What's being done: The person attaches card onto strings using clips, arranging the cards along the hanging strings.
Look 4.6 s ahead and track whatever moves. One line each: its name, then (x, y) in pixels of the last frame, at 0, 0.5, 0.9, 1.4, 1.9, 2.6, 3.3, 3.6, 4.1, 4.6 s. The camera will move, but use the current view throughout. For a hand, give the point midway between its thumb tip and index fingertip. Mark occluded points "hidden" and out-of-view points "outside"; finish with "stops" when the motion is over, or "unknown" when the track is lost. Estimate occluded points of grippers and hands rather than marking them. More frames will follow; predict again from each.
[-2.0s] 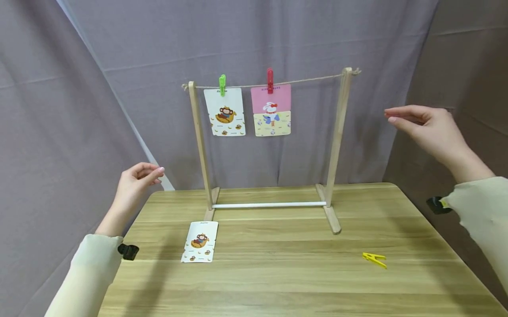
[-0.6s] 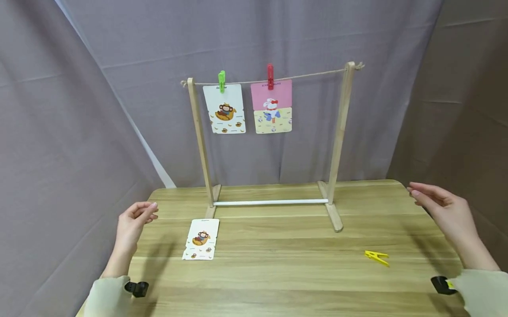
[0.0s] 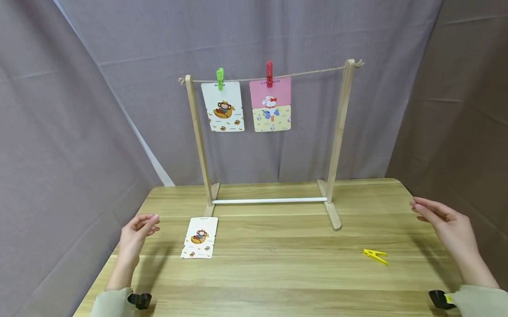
left hand: (167, 216) (181, 219) (187, 218) (195, 220) (200, 224) (202, 226) stops
right hand: (420, 201) (406, 210) (398, 217) (392, 219) (391, 220) (389, 221) (388, 224) (388, 230) (387, 237) (384, 243)

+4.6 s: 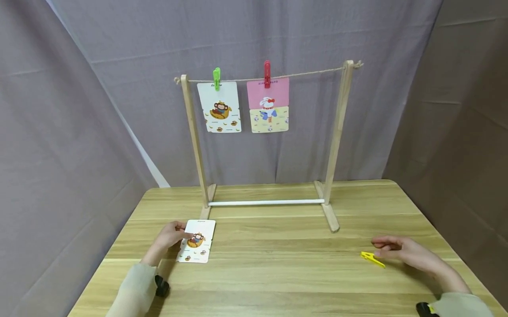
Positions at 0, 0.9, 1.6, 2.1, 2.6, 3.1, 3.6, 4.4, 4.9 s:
white monkey card: (196, 240) (197, 240) (197, 240) (197, 240) (197, 240) (195, 238) (195, 236) (190, 223) (185, 211)
yellow clothespin: (371, 258) (373, 257) (372, 255) (371, 253) (370, 250) (369, 249) (371, 242) (374, 228) (375, 225)
left hand: (199, 231) (199, 232) (199, 232) (199, 232) (199, 232) (198, 229) (199, 225) (194, 212) (188, 202)
right hand: (381, 245) (379, 252) (379, 255) (378, 253) (379, 250) (380, 248) (380, 240) (384, 222) (384, 218)

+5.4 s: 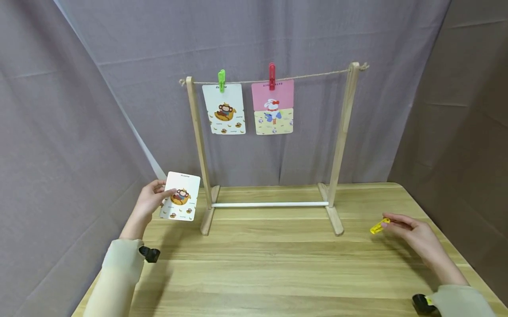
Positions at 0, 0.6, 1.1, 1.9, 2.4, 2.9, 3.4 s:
white monkey card: (181, 196) (169, 180) (152, 168) (152, 158) (166, 150) (184, 145) (206, 140)
left hand: (183, 187) (170, 172) (152, 161) (151, 150) (166, 143) (183, 138) (205, 133)

